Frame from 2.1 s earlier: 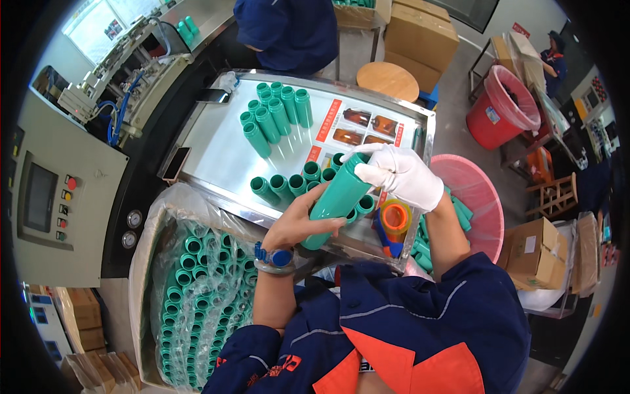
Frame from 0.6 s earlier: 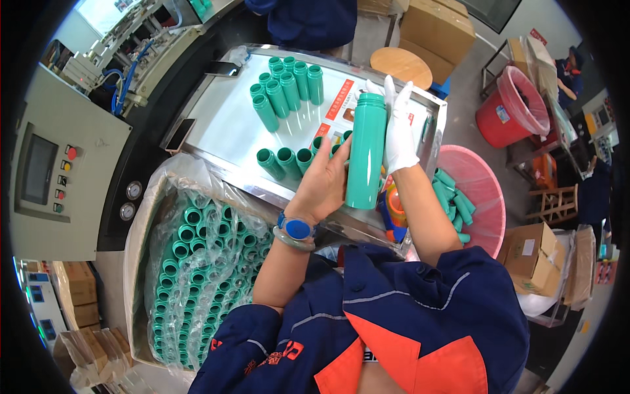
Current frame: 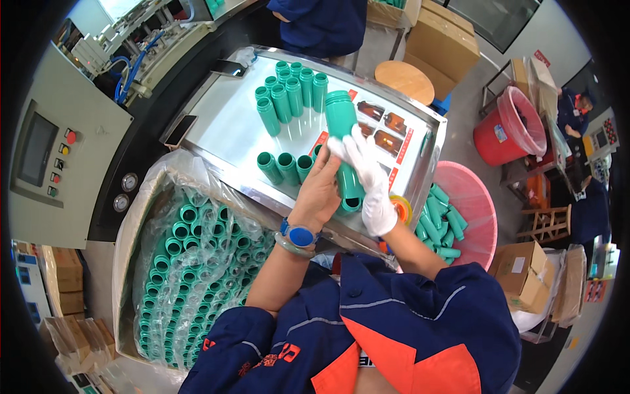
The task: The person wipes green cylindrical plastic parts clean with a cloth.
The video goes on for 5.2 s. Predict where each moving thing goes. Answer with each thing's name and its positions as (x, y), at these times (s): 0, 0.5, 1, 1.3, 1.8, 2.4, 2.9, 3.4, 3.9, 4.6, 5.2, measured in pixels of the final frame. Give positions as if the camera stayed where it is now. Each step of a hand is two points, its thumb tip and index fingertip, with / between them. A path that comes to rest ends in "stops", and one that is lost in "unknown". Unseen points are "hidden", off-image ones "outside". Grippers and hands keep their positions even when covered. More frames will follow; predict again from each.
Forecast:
green plastic bottle: (345, 144) (333, 137) (345, 152) (353, 160) (328, 150) (334, 148) (332, 146) (325, 145) (331, 148) (331, 178) (330, 170)
left hand: (335, 150)/(342, 136) (326, 144)/(342, 139) (328, 144)/(344, 134) (336, 150)/(358, 149) (306, 144)/(334, 141) (320, 155)/(334, 132) (315, 155)/(323, 124) (326, 245)/(275, 184) (315, 151)/(323, 136) (321, 155)/(329, 143) (313, 152)/(326, 138)
right hand: (374, 171)/(339, 135) (433, 173)/(362, 190) (446, 136)/(394, 120) (437, 117)/(385, 92) (355, 242)/(319, 188) (330, 217)/(311, 166) (336, 252)/(298, 189) (327, 267)/(281, 184) (319, 278)/(276, 199) (305, 166)/(294, 109) (309, 125)/(310, 85)

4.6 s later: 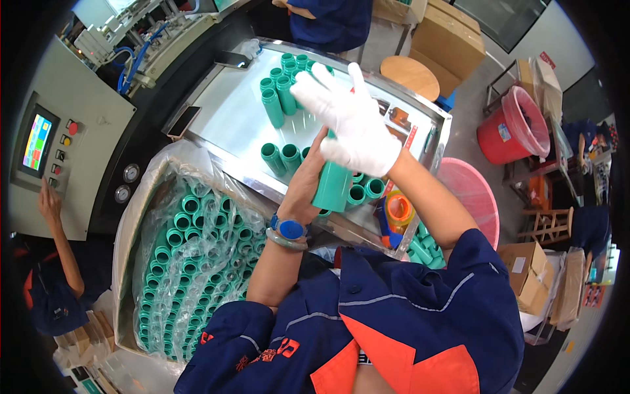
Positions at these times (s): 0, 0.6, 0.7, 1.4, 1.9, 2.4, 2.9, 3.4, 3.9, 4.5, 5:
green plastic bottle: (337, 169) (336, 162) (326, 177) (307, 139) (314, 139) (312, 143) (321, 146) (319, 149) (322, 147) (333, 172) (336, 171)
left hand: (326, 146)/(335, 134) (319, 142)/(332, 129) (314, 143)/(330, 137) (274, 132)/(311, 112) (292, 132)/(298, 111) (288, 131)/(299, 114) (303, 131)/(314, 118) (302, 136)/(314, 126) (305, 135)/(314, 121) (316, 144)/(323, 130) (316, 145)/(325, 133)
right hand: (311, 156)/(301, 98) (316, 115)/(317, 75) (300, 166)/(298, 121) (313, 170)/(336, 128) (314, 146)/(328, 119) (304, 157)/(317, 119) (317, 141)/(324, 136) (305, 159)/(327, 132) (327, 169)/(314, 146) (317, 129)/(315, 100) (316, 113)/(310, 83)

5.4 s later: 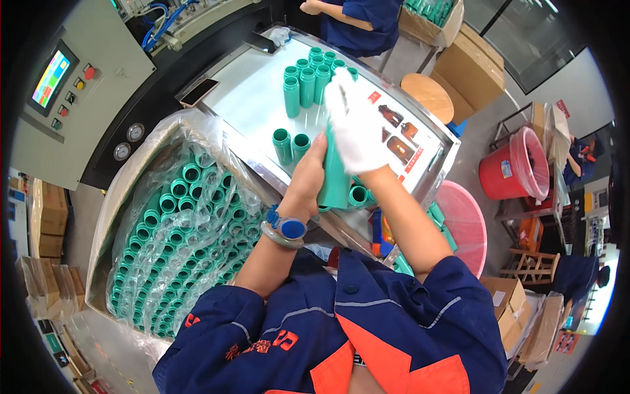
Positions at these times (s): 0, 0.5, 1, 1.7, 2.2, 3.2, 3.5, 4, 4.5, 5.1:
green plastic bottle: (335, 163) (327, 179) (334, 143) (331, 154) (343, 159) hidden hidden hidden hidden hidden
green plastic bottle: (352, 75) (352, 75) (352, 75) (352, 75) (352, 75) (352, 75) (336, 85) (357, 84) (334, 133) (276, 172)
left hand: (320, 132)/(334, 126) (314, 131)/(324, 124) (311, 122)/(345, 131) (314, 127)/(348, 139) (327, 133)/(359, 149) (324, 143)/(334, 146) (295, 154)/(308, 153) (303, 155)/(315, 153) (187, 204)/(259, 175) outside
right hand: (319, 102)/(332, 76) (311, 119)/(322, 90) (361, 94)/(347, 87) (340, 119)/(346, 91) (366, 107)/(355, 100) (376, 108)/(380, 101) (349, 77)/(354, 73) (377, 65)/(381, 71) (379, 109)/(375, 100) (334, 121)/(329, 112)

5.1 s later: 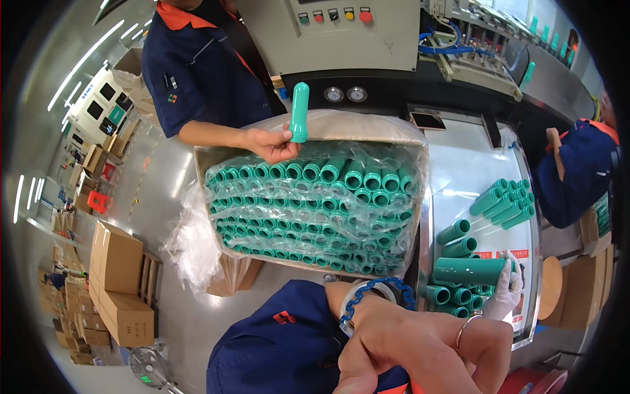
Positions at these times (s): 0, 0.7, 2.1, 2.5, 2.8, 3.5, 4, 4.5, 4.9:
green plastic bottle: (472, 271) (448, 262) (277, 213) (277, 214) (280, 214) (285, 212) (286, 216) (284, 222) (283, 222)
left hand: (341, 381)/outside (453, 283)/(448, 281) (268, 233)/(281, 217) (269, 233)/(280, 218) (271, 234)/(282, 218) (276, 233)/(289, 219) (276, 237)/(289, 220) (271, 242)/(285, 222) (270, 241)/(285, 222)
right hand: (509, 264)/(510, 253) (473, 247)/(470, 244) (307, 117)/(312, 110) (317, 133)/(319, 122) (311, 137)/(315, 128) (313, 146)/(309, 144) (308, 148)/(305, 146) (303, 153)/(300, 151) (289, 127)/(291, 121)

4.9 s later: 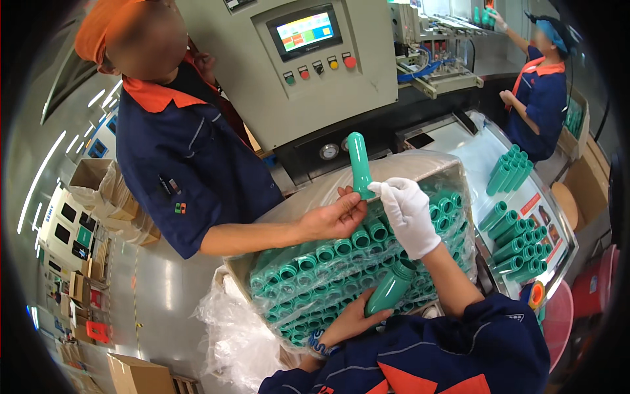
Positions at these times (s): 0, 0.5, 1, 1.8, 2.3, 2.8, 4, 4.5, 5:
green plastic bottle: (390, 290) (386, 288) (387, 289) (389, 286) (371, 289) (382, 299) (383, 305) (392, 275) (393, 302)
left hand: (390, 313)/(379, 290) (387, 312)/(374, 289) (387, 313)/(379, 291) (390, 310)/(384, 286) (371, 306)/(375, 283) (365, 303)/(402, 299) (366, 320)/(407, 302) (405, 299)/(382, 279) (398, 318)/(408, 305)
right hand: (391, 193)/(379, 186) (390, 192)/(381, 183) (401, 209)/(384, 213) (406, 70)/(399, 53) (400, 233)/(379, 222) (379, 256)/(383, 252) (374, 263)/(384, 257) (382, 245)/(391, 243) (381, 265)/(392, 260)

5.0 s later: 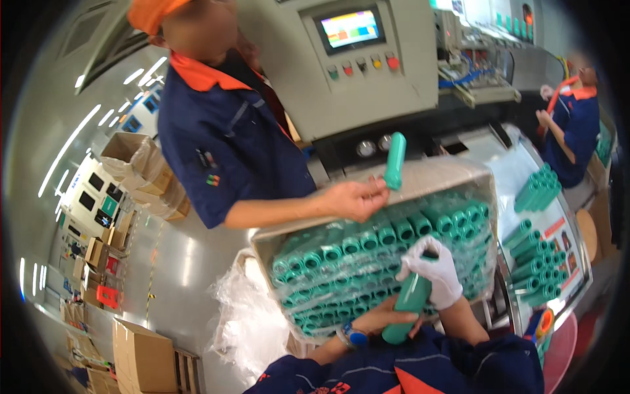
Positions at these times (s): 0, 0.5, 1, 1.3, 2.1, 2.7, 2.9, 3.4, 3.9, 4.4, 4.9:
green plastic bottle: (409, 300) (408, 275) (404, 274) (407, 274) (408, 277) (412, 278) (424, 292) (462, 288) (435, 297) (435, 285) (492, 299)
left hand: (412, 317)/(423, 307) (419, 300)/(403, 277) (415, 297)/(397, 273) (417, 297)/(400, 273) (418, 300)/(403, 271) (420, 303)/(412, 283) (418, 313)/(432, 306) (456, 313)/(455, 297) (435, 312)/(438, 304) (434, 309)/(429, 292) (484, 309)/(494, 310)
right hand: (404, 261)/(416, 258) (397, 248)/(410, 247) (394, 244)/(403, 245) (398, 245)/(408, 245) (399, 246)/(409, 246) (404, 250)/(412, 250) (422, 256)/(431, 254) (472, 259)/(476, 259) (452, 260)/(461, 249) (442, 256)/(446, 253) (498, 282)/(508, 239)

